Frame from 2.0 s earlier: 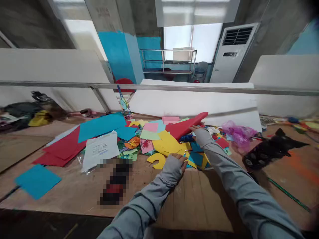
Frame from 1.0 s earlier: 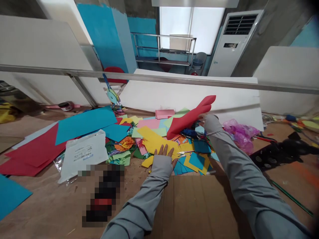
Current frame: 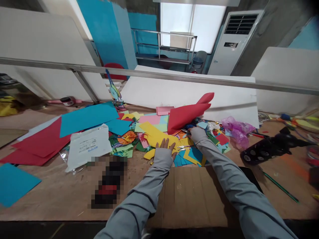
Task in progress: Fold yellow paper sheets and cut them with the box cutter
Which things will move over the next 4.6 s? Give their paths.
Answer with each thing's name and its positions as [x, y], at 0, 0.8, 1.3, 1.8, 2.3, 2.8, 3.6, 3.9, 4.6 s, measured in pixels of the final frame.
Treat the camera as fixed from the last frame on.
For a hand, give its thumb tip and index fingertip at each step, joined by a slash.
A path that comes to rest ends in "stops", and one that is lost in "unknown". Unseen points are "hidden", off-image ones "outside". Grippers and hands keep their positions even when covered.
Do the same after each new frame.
large red paper sheet: [186, 116] [192, 104] [199, 119] [199, 119] [198, 122] [203, 112] [157, 127] stops
second red paper sheet: hidden hidden hidden hidden hidden hidden [191, 109] [187, 114] [180, 108]
pale blue and green paper sheets: [163, 121] [177, 119] [174, 120] [174, 120] [174, 120] [182, 118] [185, 116] [185, 118] [187, 121]
yellow and red handled scissors: hidden [202, 126] [213, 133] [222, 139] [229, 143] stops
right hand: [187, 134]/[188, 131] [206, 116]/[202, 110] [212, 117]/[213, 115] [214, 130]/[216, 128] [200, 133]/[201, 121] [208, 109]/[208, 104] [190, 129]/[192, 126] [194, 133]/[195, 130] [189, 117]/[191, 112]

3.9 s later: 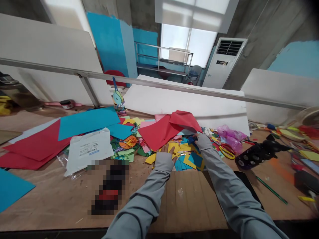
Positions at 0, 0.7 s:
second red paper sheet: [186, 121] [180, 116]
right hand: [192, 139]/[193, 137] [188, 124]/[189, 119]

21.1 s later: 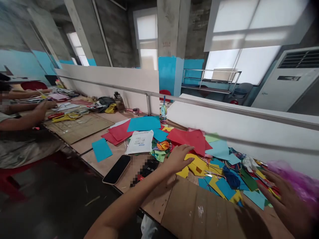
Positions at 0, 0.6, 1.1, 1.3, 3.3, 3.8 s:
long white divider board: [239, 133] [239, 133] [239, 133] [221, 112] [219, 88] [226, 78]
left hand: [192, 158]/[193, 147] [191, 139]/[191, 132] [199, 100]/[200, 98] [197, 100]/[196, 102] unknown
right hand: [258, 184]/[261, 172] [226, 143]/[225, 139] [234, 100]/[233, 98] [238, 102]/[240, 101] [265, 83]/[266, 80] [270, 85]/[270, 84]

